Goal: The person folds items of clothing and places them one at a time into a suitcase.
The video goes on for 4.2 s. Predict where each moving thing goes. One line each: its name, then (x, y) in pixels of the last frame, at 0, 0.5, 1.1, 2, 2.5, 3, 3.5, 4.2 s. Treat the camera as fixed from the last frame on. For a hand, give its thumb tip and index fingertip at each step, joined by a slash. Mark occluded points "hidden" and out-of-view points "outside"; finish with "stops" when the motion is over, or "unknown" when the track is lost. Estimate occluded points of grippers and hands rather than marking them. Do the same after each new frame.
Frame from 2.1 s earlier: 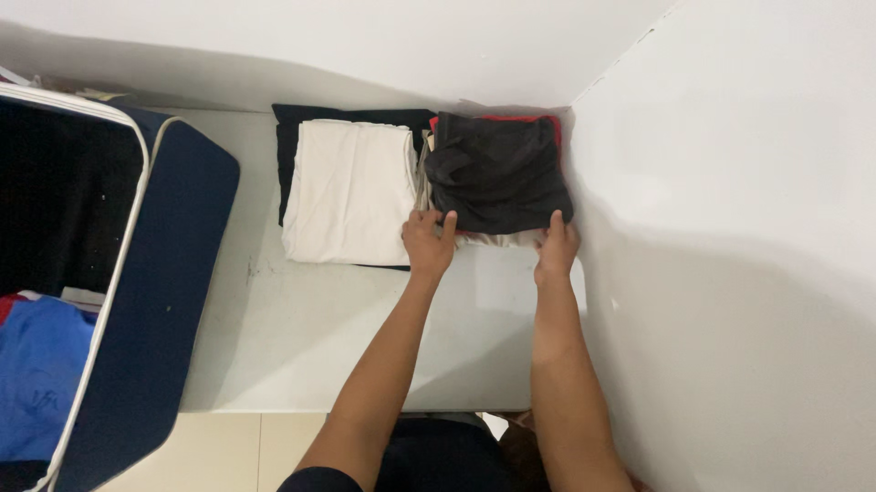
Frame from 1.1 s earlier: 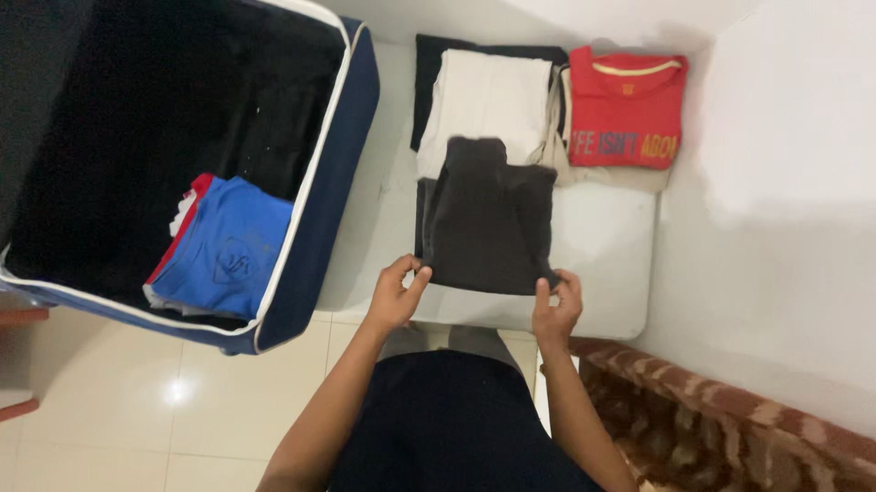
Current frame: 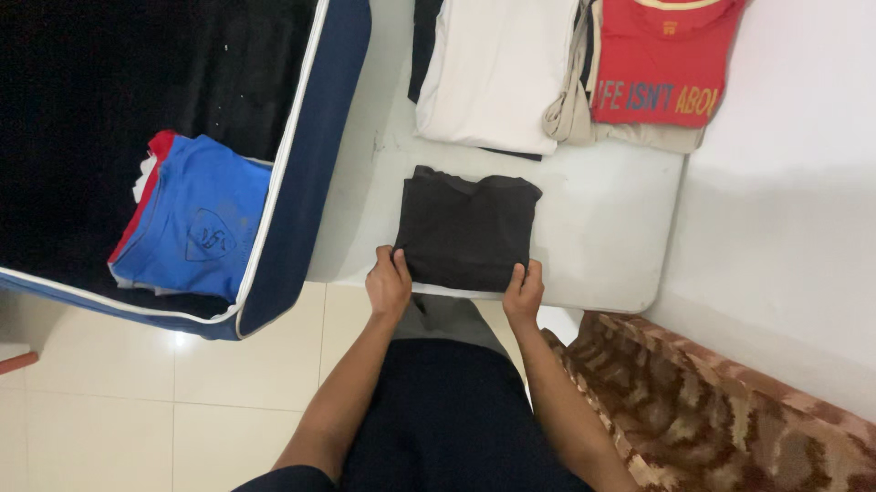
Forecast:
left hand: (400, 250)/(393, 250) (419, 245)/(400, 243) (405, 249)/(396, 260) (394, 204)/(396, 207) (405, 187)/(397, 186) (463, 251)/(461, 216) (440, 243)/(432, 205) (438, 289)/(431, 251)
right hand: (517, 262)/(519, 262) (511, 256)/(517, 259) (511, 267)/(521, 267) (547, 220)/(549, 216) (533, 203)/(544, 192) (471, 244)/(487, 211) (504, 240)/(531, 210) (503, 279)/(519, 252)

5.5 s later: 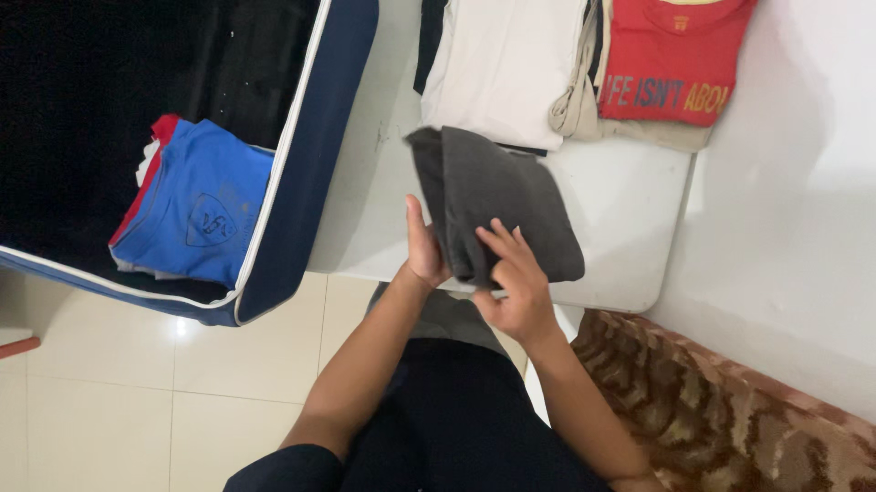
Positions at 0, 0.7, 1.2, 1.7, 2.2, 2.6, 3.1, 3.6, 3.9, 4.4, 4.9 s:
dark grey folded shirt: (493, 205) (453, 227) (453, 225) (451, 226) (447, 225) (446, 223) (440, 218) (441, 214) (445, 215) (440, 224) (448, 226)
left hand: (403, 198)/(482, 198) (411, 204)/(393, 187) (419, 213)/(391, 198) (416, 236)/(411, 230) (393, 218)/(392, 211) (396, 188)/(382, 186) (391, 191)/(379, 189) (435, 219)/(425, 180) (430, 218)/(417, 179) (437, 270)/(437, 228) (418, 237)/(398, 200)
right hand: (485, 277)/(495, 276) (491, 229)/(501, 204) (490, 198)/(511, 178) (497, 214)/(511, 207) (505, 208)/(514, 202) (497, 176)/(511, 163) (493, 184)/(506, 166) (448, 204)/(463, 165) (485, 186)/(515, 154) (448, 230)/(461, 193) (498, 222)/(532, 196)

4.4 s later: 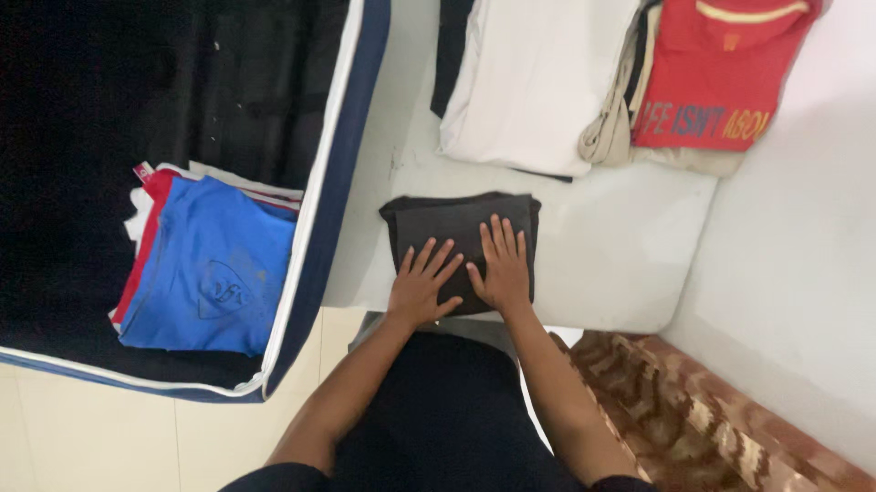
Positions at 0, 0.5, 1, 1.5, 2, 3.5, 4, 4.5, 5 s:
dark grey folded shirt: (463, 253) (472, 258) (474, 257) (527, 277) (521, 309) (229, 284) (239, 266) (226, 280) (234, 265)
left hand: (458, 301)/(459, 256) (441, 270)/(419, 231) (442, 274)/(417, 237) (461, 267)/(441, 236) (423, 338)/(439, 256) (197, 359)/(63, 365) (287, 339)/(191, 277) (281, 345)/(196, 253) (285, 339)/(217, 242)
right hand: (471, 259)/(486, 220) (523, 251)/(561, 226) (520, 250)/(522, 244) (538, 286)/(532, 258) (586, 319)/(561, 262) (259, 194)/(241, 150) (244, 200)/(225, 149) (234, 242)/(229, 192) (255, 269)/(210, 208)

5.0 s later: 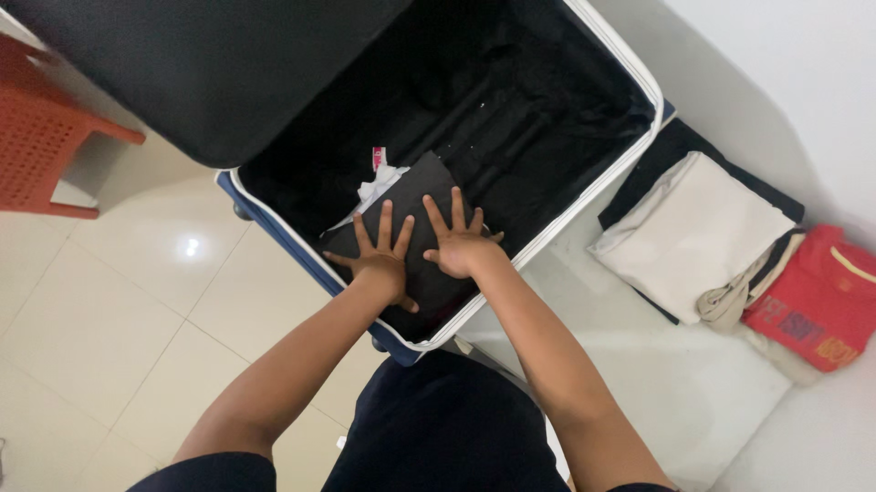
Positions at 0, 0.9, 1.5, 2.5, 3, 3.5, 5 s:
dark grey folded shirt: (413, 239) (406, 241) (377, 200) stops
red printed T-shirt: (814, 299) (814, 299) (814, 299) (822, 300) (823, 299) (814, 325) (566, 363)
left hand: (417, 314)/(411, 218) (428, 284)/(424, 214) (634, 345)/(637, 332) (754, 320)/(738, 287) (758, 305)/(741, 292) (730, 315)/(711, 287) (537, 336)/(532, 311)
right hand: (426, 251)/(425, 194) (443, 263)/(448, 225) (657, 404)/(657, 396) (813, 353)/(810, 356) (834, 363)/(824, 368) (810, 395)/(817, 396) (595, 379)/(612, 383)

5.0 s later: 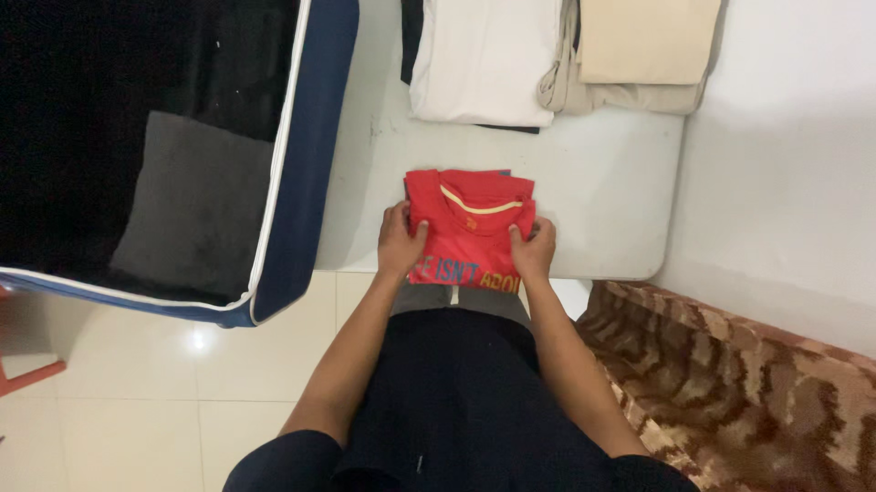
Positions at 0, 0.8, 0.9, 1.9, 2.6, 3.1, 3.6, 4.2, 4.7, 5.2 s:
red printed T-shirt: (468, 232) (458, 233) (455, 236) (463, 224) (468, 202) (466, 181) (463, 197) (456, 219) (449, 230) (458, 221)
left hand: (426, 226)/(409, 206) (430, 201)/(417, 184) (420, 203)/(412, 182) (414, 198)/(410, 191) (412, 174)/(406, 171) (414, 168)/(395, 145) (451, 218)/(438, 179) (434, 247)/(417, 211) (443, 259)/(419, 217) (430, 203)/(427, 197)
right hand: (515, 230)/(533, 223) (524, 234)/(531, 234) (523, 244)/(530, 241) (534, 210)/(539, 206) (528, 191)/(538, 178) (518, 186)/(540, 174) (475, 220)/(501, 183) (515, 241)/(535, 225) (492, 239)/(493, 230) (428, 262)/(455, 216)

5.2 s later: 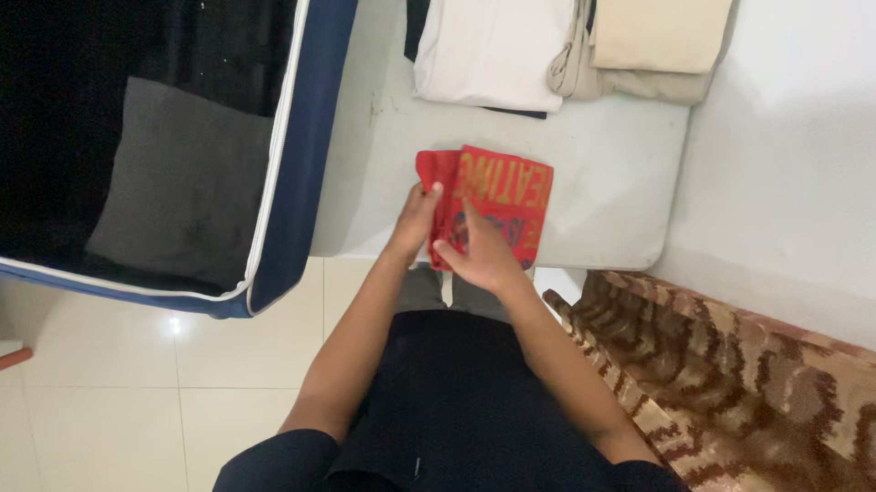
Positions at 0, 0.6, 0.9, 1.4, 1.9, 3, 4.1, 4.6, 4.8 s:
red printed T-shirt: (487, 205) (486, 198) (493, 201) (482, 208) (482, 193) (483, 202) (505, 144) (478, 186) (478, 186)
left hand: (440, 184)/(432, 178) (472, 183)/(434, 160) (470, 193)/(469, 175) (441, 209)/(440, 195) (442, 155)/(430, 147) (431, 165)/(425, 164) (457, 171)/(436, 121) (424, 255)/(438, 232) (438, 239)/(411, 222)
right hand: (441, 247)/(468, 199) (529, 187)/(549, 176) (539, 195)/(542, 185) (525, 201)/(529, 189) (524, 178)/(534, 175) (532, 173)/(537, 169) (550, 160)/(558, 128) (531, 242)/(516, 218) (521, 202)/(521, 179)

